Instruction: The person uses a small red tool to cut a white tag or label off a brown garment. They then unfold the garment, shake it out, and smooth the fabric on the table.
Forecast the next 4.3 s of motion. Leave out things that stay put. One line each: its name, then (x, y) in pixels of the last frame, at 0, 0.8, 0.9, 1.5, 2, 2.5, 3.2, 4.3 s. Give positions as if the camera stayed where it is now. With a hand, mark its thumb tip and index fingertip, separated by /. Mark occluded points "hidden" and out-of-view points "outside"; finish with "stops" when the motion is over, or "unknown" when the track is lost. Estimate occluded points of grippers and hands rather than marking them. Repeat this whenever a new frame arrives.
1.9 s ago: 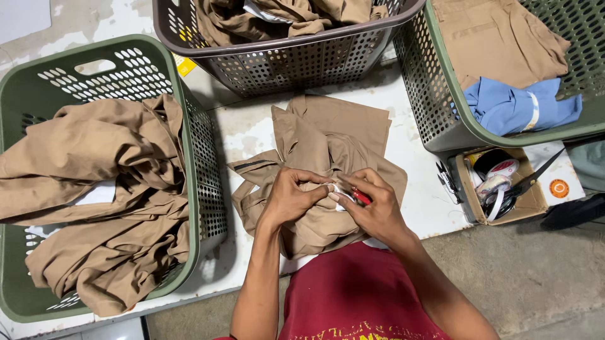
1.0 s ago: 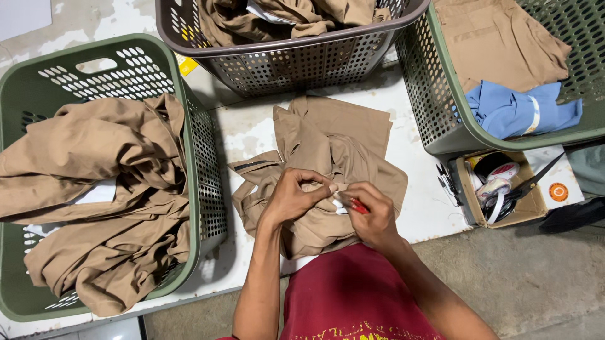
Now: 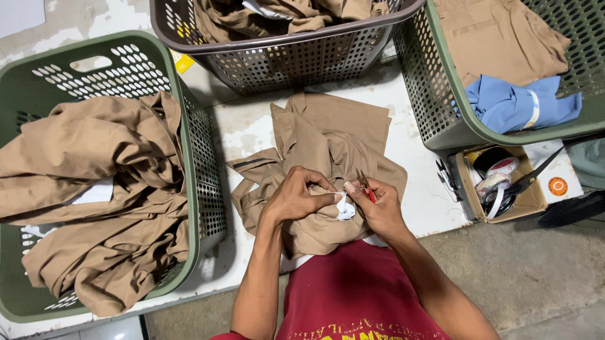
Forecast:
small red thread snips: (367, 190) (365, 211) (365, 211) (363, 210) (368, 212) (368, 218) (366, 218) (370, 213)
right hand: (344, 184)/(346, 190) (351, 200)/(346, 188) (351, 199)/(346, 186) (348, 197)/(342, 188) (351, 198)/(345, 188) (352, 207)/(345, 196) stops

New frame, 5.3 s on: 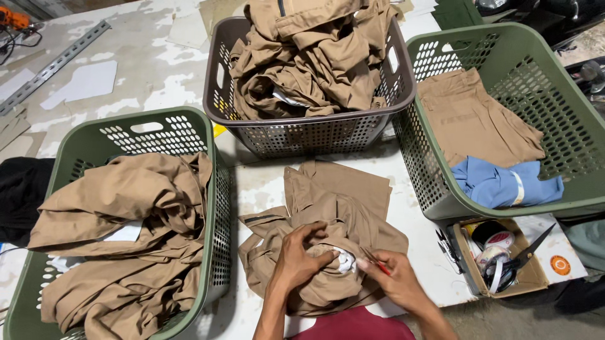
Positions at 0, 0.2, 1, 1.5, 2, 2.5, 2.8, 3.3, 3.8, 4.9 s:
small red thread snips: (380, 265) (409, 278) (365, 265) (360, 256) (370, 264) (409, 299) (379, 267) (354, 259) (376, 247) (371, 250)
left hand: (336, 253)/(327, 225) (329, 252)/(320, 250) (325, 246)/(328, 249) (333, 255)/(335, 253) (333, 248)/(334, 249) (331, 242)/(330, 249) (333, 241)/(330, 253) (330, 252)/(332, 249) (336, 237)/(336, 232) (339, 250)/(343, 242)
right hand: (358, 264)/(358, 270) (412, 285)/(414, 284) (348, 261)/(351, 246) (333, 253)/(336, 242) (344, 261)/(346, 266) (397, 324)/(416, 314) (357, 268)/(357, 258) (345, 257)/(341, 250) (357, 242)/(358, 253) (348, 241)/(352, 255)

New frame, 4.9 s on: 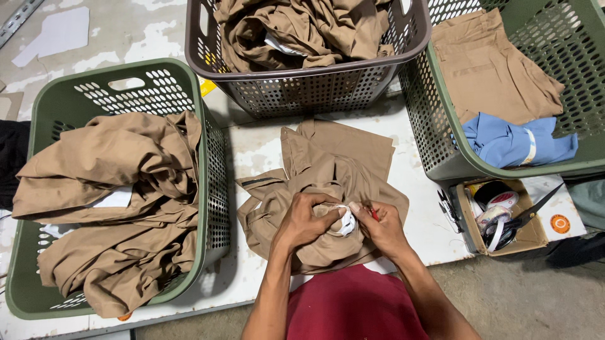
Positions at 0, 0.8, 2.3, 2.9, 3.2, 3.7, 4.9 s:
brown trousers with white lining: (326, 194) (326, 190) (326, 193) (326, 192) (325, 192) (326, 191) (329, 218)
small red thread snips: (372, 212) (368, 225) (360, 223) (361, 222) (360, 222) (362, 221) (382, 244)
right hand: (349, 204)/(352, 218) (352, 214)/(348, 201) (349, 215)/(348, 203) (351, 215)/(349, 203) (350, 213)/(348, 200) (354, 212)/(351, 201) (369, 237)/(362, 215)

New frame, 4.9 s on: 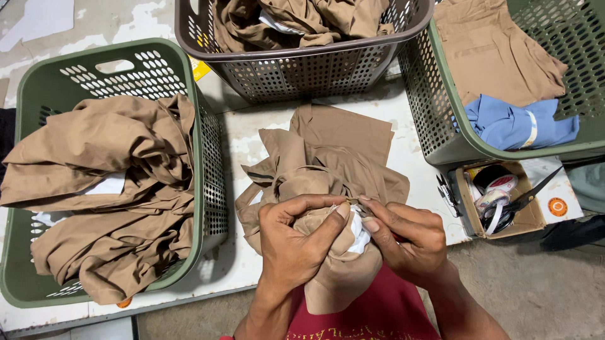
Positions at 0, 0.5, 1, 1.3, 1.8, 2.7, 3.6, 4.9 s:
small red thread snips: (383, 227) (391, 235) (387, 231) (389, 231) (386, 227) (390, 230) (389, 229) (401, 227)
left hand: (342, 207)/(345, 199) (347, 213)/(350, 205) (348, 213)/(350, 204) (349, 211)/(350, 205) (350, 208)/(352, 202) (348, 208)/(350, 202) (349, 207)/(351, 203) (355, 204)/(351, 195)
right hand: (370, 220)/(363, 198) (369, 224)/(363, 202) (371, 223)/(362, 202) (369, 221)/(362, 202) (371, 217)/(362, 200) (372, 224)/(366, 203) (373, 221)/(365, 202) (384, 213)/(372, 201)

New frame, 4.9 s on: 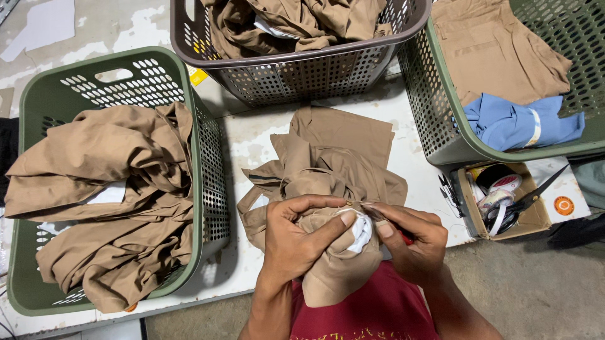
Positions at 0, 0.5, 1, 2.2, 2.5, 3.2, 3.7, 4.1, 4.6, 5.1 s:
small red thread snips: (399, 234) (385, 234) (377, 239) (375, 231) (374, 229) (374, 229) (399, 226) (386, 232) (396, 207) (366, 211)
left hand: (350, 213)/(347, 204) (346, 239)/(345, 213) (345, 243)/(348, 196) (347, 238)/(348, 197) (348, 236)/(347, 196) (348, 236)/(347, 196) (352, 236)/(350, 193) (349, 242)/(346, 183) (337, 226)/(339, 184) (314, 214)/(317, 198)
right hand: (381, 220)/(370, 207) (370, 232)/(362, 215) (364, 237)/(355, 225) (363, 231)/(353, 218) (361, 229)/(351, 215) (361, 229)/(353, 219) (372, 231)/(364, 205) (355, 226)/(353, 223) (353, 224)/(358, 191) (353, 206)/(349, 201)

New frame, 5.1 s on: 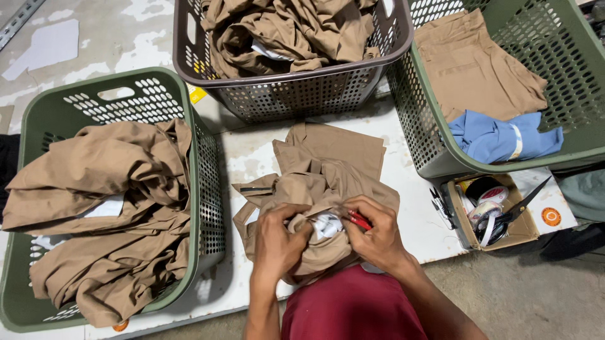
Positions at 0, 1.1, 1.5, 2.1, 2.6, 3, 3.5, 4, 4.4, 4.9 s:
small red thread snips: (357, 220) (369, 225) (355, 243) (356, 233) (365, 225) (371, 239) (360, 244) (360, 249) (361, 252) (362, 254)
left hand: (308, 224)/(310, 209) (316, 240)/(318, 227) (319, 229)/(324, 229) (326, 243)/(329, 234) (321, 225)/(325, 218) (323, 226)/(322, 221) (331, 228)/(331, 217) (334, 230)/(329, 226) stops
right hand: (345, 216)/(342, 210) (333, 229)/(338, 219) (329, 245)/(325, 223) (332, 240)/(332, 239) (338, 217)/(338, 210) (357, 233)/(355, 208) (354, 236)/(352, 222) (354, 240)/(351, 226) stops

